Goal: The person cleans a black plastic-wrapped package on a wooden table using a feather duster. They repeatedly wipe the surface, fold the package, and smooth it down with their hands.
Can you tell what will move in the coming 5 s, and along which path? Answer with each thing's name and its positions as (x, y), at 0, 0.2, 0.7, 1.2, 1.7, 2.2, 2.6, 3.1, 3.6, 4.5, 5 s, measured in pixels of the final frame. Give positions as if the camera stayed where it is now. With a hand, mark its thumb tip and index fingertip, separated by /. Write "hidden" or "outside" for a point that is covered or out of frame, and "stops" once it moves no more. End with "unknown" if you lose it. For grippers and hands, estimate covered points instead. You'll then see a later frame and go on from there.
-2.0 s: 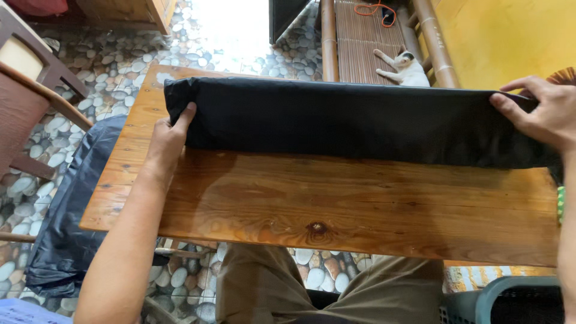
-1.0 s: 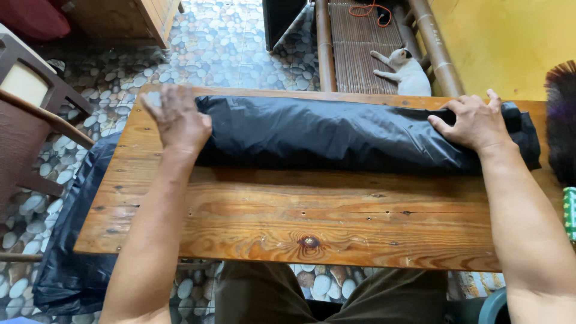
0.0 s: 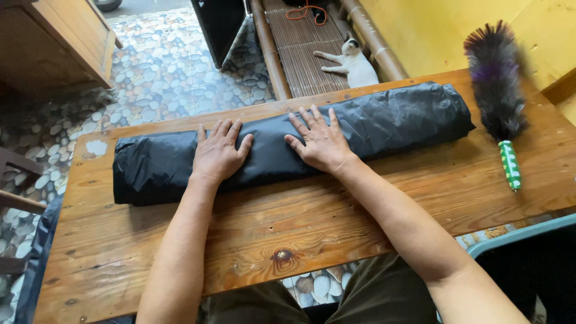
long black plastic-wrapped package: (295, 141) (293, 145) (289, 145) (295, 145) (299, 146) (308, 143) (315, 142) (312, 142) (315, 143) (306, 143) (298, 145)
feather duster with green handle: (500, 103) (500, 103) (500, 103) (500, 103) (500, 103) (500, 103) hidden hidden hidden (503, 102) (485, 107)
left hand: (253, 141)/(241, 127) (253, 141)/(240, 128) (248, 145)/(232, 131) (187, 158)/(171, 141) (184, 156)/(173, 140) (170, 154)/(156, 142) (168, 154)/(157, 142) (168, 153)/(158, 142) (169, 153)/(160, 142) (156, 153)/(144, 141) (148, 161)/(133, 151)
right hand: (286, 143)/(291, 122) (315, 137)/(322, 118) (385, 121)/(397, 108) (386, 123)/(397, 108) (387, 124)/(398, 109) (390, 122)/(400, 108) (391, 123)/(403, 108) (392, 122)/(403, 109) (401, 126)/(404, 107) (496, 144)/(534, 129) (482, 130)/(475, 143)

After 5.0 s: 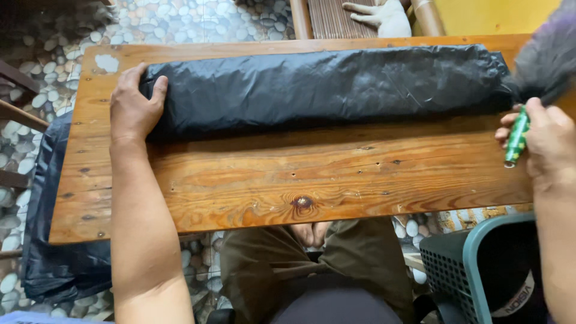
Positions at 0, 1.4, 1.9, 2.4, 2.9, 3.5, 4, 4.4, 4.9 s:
long black plastic-wrapped package: (328, 90) (348, 90) (348, 90) (348, 90) (348, 90) (348, 90) (348, 90) (344, 90) (342, 90)
feather duster with green handle: (543, 76) (224, 187) (399, 141) (389, 154) (385, 148) (374, 149) outside outside outside
left hand: (163, 83)/(146, 70) (147, 68)/(138, 58) (187, 91)/(168, 75) (168, 76)/(159, 67) (180, 88)/(165, 73) (185, 91)/(166, 74) (184, 91)/(165, 75) (191, 92)/(187, 63) (200, 87)/(199, 65)
right hand: (533, 102)/(520, 115) (261, 230)/(273, 244) (411, 195)/(413, 210) (385, 212)/(387, 192) (405, 203)/(401, 182) (389, 209)/(381, 185) (568, 155)/outside outside (535, 89)/(549, 60)

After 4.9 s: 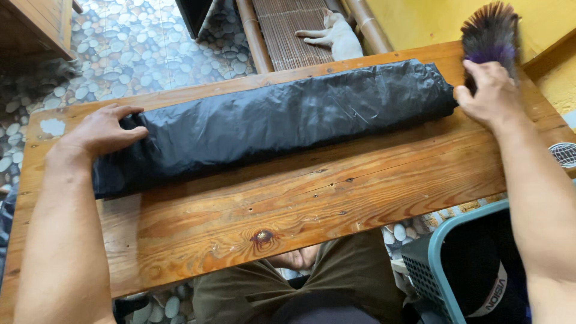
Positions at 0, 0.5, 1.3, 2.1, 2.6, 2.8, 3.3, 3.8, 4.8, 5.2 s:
long black plastic-wrapped package: (281, 121) (281, 127) (283, 154) (294, 119) (289, 123) stops
feather duster with green handle: (498, 76) (498, 76) (498, 76) (498, 76) (491, 98) (494, 101) (354, 154) (209, 219) (192, 237) (449, 171)
left hand: (145, 136)/(145, 114) (158, 140)/(148, 137) (148, 160)/(143, 143) (170, 182)/(167, 156) (220, 159)/(221, 133) (218, 155)/(224, 144) (209, 176)/(187, 147) (165, 178)/(146, 162) (120, 177)/(103, 159) (138, 178)/(139, 158)
right hand: (461, 93)/(468, 67) (375, 95)/(356, 68) (387, 114)/(393, 117) (407, 142)/(392, 123) (496, 135)/(524, 136) (505, 129)/(520, 138) (405, 157)/(404, 173) (259, 228)/(251, 244) (262, 252)/(254, 274) (435, 181)/(413, 186)

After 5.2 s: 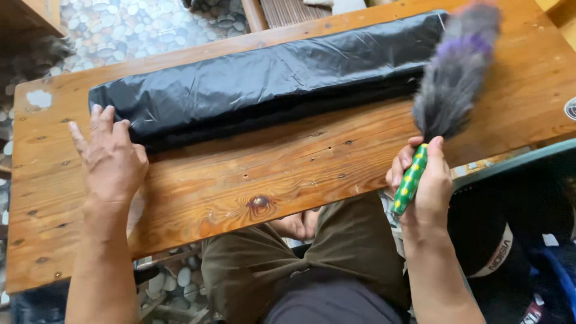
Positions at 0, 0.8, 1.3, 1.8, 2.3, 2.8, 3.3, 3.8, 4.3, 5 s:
long black plastic-wrapped package: (279, 83) (288, 78) (295, 78) (295, 68) (289, 77) (281, 85) (285, 87) (270, 93) (245, 112) (245, 112)
feather duster with green handle: (445, 103) (466, 118) (471, 127) (465, 130) (330, 174) (323, 177) (235, 226) (487, 163) (282, 177) (262, 144)
left hand: (130, 152)/(129, 131) (258, 92)/(257, 85) (264, 91)/(264, 80) (255, 28)/(249, 30) (264, 35)/(253, 36) (265, 50)/(257, 51) (266, 59)/(258, 56) (276, 127)/(273, 108) (248, 149)/(247, 117) (201, 167)/(173, 147)
right hand: (439, 141)/(415, 149) (439, 175)/(413, 168) (437, 181)/(412, 173) (429, 181)/(403, 179) (332, 215)/(315, 227) (355, 203)/(336, 212) (283, 253)/(272, 272) (473, 187)/(446, 184) (314, 218)/(299, 203) (286, 196)/(282, 165)

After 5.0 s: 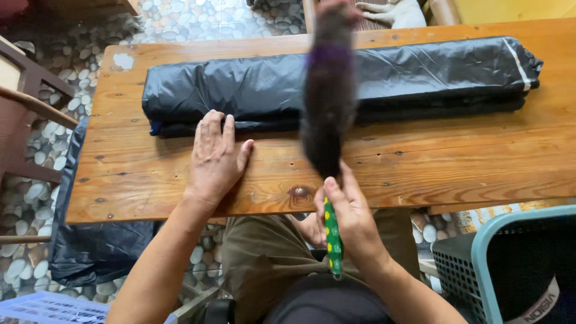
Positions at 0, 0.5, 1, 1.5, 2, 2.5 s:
feather duster with green handle: (328, 131) (360, 127) (321, 152) (525, 71) outside outside
left hand: (251, 147)/(230, 123) (249, 146)/(231, 128) (249, 145)/(230, 127) (244, 147)/(225, 117) (214, 107)/(203, 125) (202, 79)/(154, 57)
right hand: (333, 188)/(332, 159) (384, 167)/(376, 160) (340, 202)/(335, 183) (508, 92)/(493, 106) (565, 108)/outside (507, 58)/(533, 47)

